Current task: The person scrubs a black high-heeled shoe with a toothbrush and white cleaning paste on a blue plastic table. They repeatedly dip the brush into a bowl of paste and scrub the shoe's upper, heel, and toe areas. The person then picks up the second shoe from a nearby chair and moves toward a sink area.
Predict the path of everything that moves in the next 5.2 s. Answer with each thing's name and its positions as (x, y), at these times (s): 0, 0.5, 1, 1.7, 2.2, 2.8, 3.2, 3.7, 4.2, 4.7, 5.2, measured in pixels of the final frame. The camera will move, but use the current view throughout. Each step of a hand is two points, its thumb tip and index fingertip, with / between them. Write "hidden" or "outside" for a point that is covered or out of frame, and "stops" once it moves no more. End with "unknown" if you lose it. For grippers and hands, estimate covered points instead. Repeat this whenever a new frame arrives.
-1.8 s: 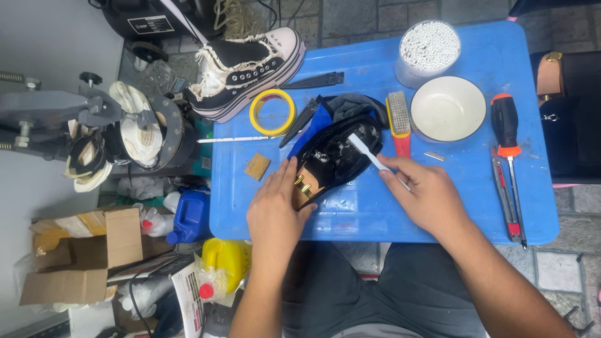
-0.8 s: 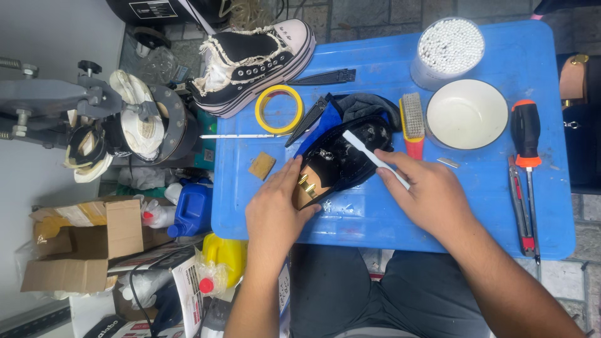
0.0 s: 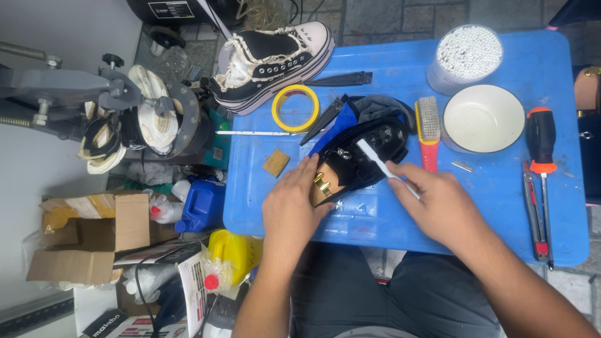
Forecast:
white toothbrush: (385, 167) (403, 156) (396, 164) (372, 169) (404, 159) (457, 184) (434, 206) (424, 205) (431, 194) (435, 185) (436, 180)
black loafer with wooden shoe tree: (349, 162) (341, 163) (334, 162) (321, 159) (349, 166) stops
blue plastic table: (406, 150) (406, 150) (406, 150) (406, 150) (406, 150) (346, 144) (395, 138) (418, 146) (424, 151) (424, 147) (421, 144)
left hand: (330, 209)/(314, 154) (329, 208)/(309, 155) (324, 202)/(300, 154) (310, 198)/(298, 152) (240, 195)/(224, 189) (257, 186)/(225, 177) (263, 183)/(233, 175) (268, 187)/(243, 179) (269, 180)/(244, 174) stops
right hand: (396, 181)/(394, 162) (405, 180)/(405, 161) (402, 192)/(403, 170) (388, 190)/(384, 173) (412, 180)/(413, 164) (440, 208)/(441, 194) (442, 221)/(442, 204) (434, 223)/(435, 207) (437, 210)/(437, 189) (442, 201)/(442, 180) (442, 200)/(444, 177)

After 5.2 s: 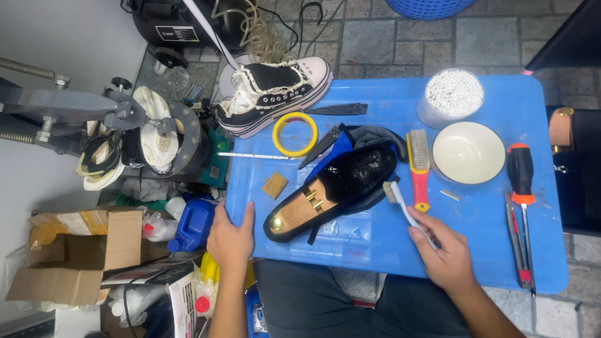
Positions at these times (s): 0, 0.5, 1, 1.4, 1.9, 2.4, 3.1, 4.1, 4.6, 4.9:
white toothbrush: (407, 213) (411, 208) (404, 182) (399, 191) (400, 189) (401, 197) (402, 190) (597, 179) (583, 178) (585, 171)
blue plastic table: (394, 183) (394, 183) (394, 183) (394, 183) (394, 183) (394, 183) (394, 183) (394, 183) (399, 173) (400, 166)
left hand: (252, 205)/(225, 199) (248, 209)/(222, 200) (302, 224)/(283, 203) (299, 222)/(284, 204) (302, 221)/(287, 204) (301, 223)/(287, 205) (298, 223)/(283, 205) (243, 205)/(241, 205) (245, 197)/(243, 198) (245, 191)/(244, 193)
right hand: (412, 233)/(414, 211) (413, 226)/(416, 205) (410, 203)/(410, 185) (401, 205)/(403, 187) (404, 204)/(404, 185) (405, 208)/(406, 189) (404, 205)/(407, 187) (572, 198)/(569, 202) (544, 187)/(565, 206) (547, 184)/(564, 202)

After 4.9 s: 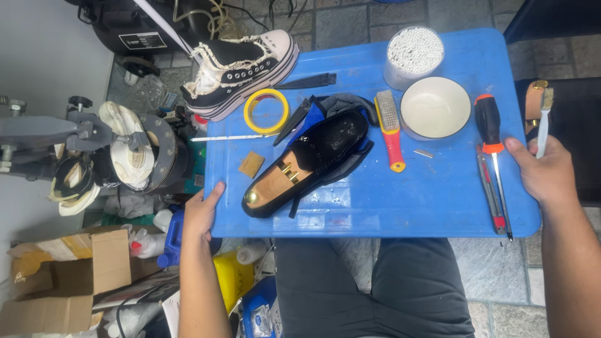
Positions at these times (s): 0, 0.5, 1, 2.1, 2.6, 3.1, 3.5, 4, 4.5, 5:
white toothbrush: (544, 127) hidden hidden (354, 188) (341, 160) (330, 171) (327, 171) (327, 169) (332, 169) (334, 172)
blue plastic table: (368, 141) (359, 154) stops
left hand: (221, 185)/(222, 187) (351, 285)/(349, 280) (363, 285)/(357, 276) (354, 247)/(343, 243) (298, 284)/(297, 280) (204, 184)/(194, 184) (201, 183)/(198, 183) (203, 185)/(195, 184) (206, 183)/(190, 183) (210, 183)/(190, 183)
right hand: (511, 144)/(529, 159) (506, 139)/(511, 149) unknown

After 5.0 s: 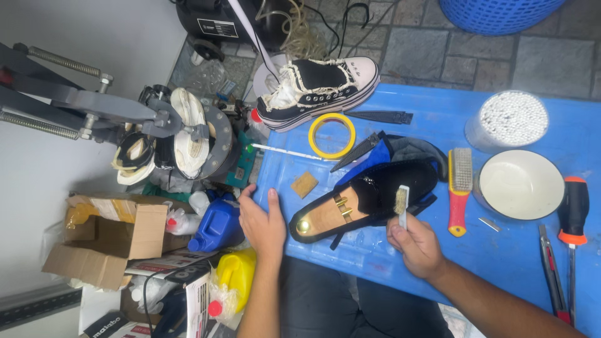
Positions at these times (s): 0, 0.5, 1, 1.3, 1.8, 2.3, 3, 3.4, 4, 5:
white toothbrush: (403, 209) (400, 207) (398, 206) (394, 202) (389, 207) (384, 204) (387, 206) (391, 207) (400, 197) (531, 178)
left hand: (273, 190)/(252, 185) (276, 191)/(253, 186) (276, 192)/(253, 187) (275, 192)/(253, 187) (275, 191)/(256, 187) (269, 192)/(255, 188) (274, 193)/(259, 188) (275, 194)/(260, 189) (275, 196)/(260, 190) (339, 241)/(313, 200)
right hand: (397, 226)/(391, 234) (395, 227)/(390, 237) (394, 226)/(390, 235) (390, 225)/(386, 234) (388, 226)/(384, 233) (383, 226)/(381, 231) (384, 227)/(382, 230) (388, 229)/(386, 230) (393, 219)/(386, 218) (557, 196)/(550, 191)

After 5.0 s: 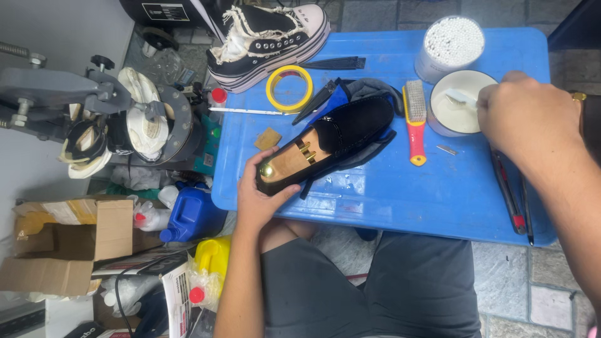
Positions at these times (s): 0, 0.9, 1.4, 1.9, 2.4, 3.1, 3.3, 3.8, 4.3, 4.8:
white toothbrush: (468, 100) (442, 103) (391, 123) (356, 157) (406, 150) (350, 174) (326, 191) (481, 110) (472, 120) (438, 179)
black loafer with wooden shoe tree: (324, 145) (323, 144) (328, 155) (334, 171) (338, 182) (336, 178) (334, 174) (329, 159) (339, 146) (380, 147)
left hand: (300, 187)/(271, 150) (300, 189)/(274, 157) (301, 201)/(275, 172) (303, 214)/(290, 200) (312, 232)/(293, 205) (315, 221)/(271, 180) (321, 213)/(269, 174) (291, 175)/(296, 162) (316, 139)/(339, 145) (373, 140)/(356, 143)
right hand: (490, 111)/(486, 110) (457, 125)/(458, 110) (398, 150)/(397, 140) (380, 174)/(378, 163) (422, 176)/(421, 163) (371, 201)/(369, 194) (352, 215)/(348, 205) (464, 154)/(469, 145) (475, 124)/(477, 119) (468, 204)/(468, 191)

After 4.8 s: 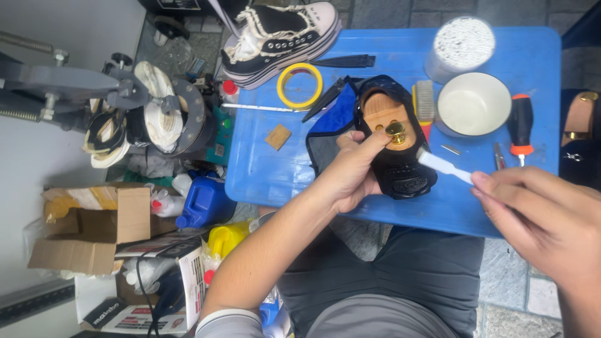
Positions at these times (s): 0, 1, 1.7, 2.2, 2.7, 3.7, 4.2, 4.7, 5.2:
white toothbrush: (453, 170) (583, 116) (553, 135) hidden hidden (555, 158) (546, 188) (539, 209) (533, 198)
black loafer with wooden shoe tree: (394, 137) (364, 141) (344, 140) stops
blue plastic table: (396, 130) (396, 130) (396, 130) (373, 122) (380, 117) (389, 102) (381, 122) (371, 134) (373, 137)
left hand: (388, 131)/(369, 133) (347, 167)/(334, 143) (315, 157)/(313, 154) (235, 134)/(227, 140) (236, 141)/(232, 137) (238, 141)/(231, 145) (242, 131)/(236, 138) (240, 140)/(234, 144) (242, 159)/(213, 154)
right hand: (483, 194)/(483, 181) (570, 140)/(566, 143) (530, 144)/(538, 153) unknown

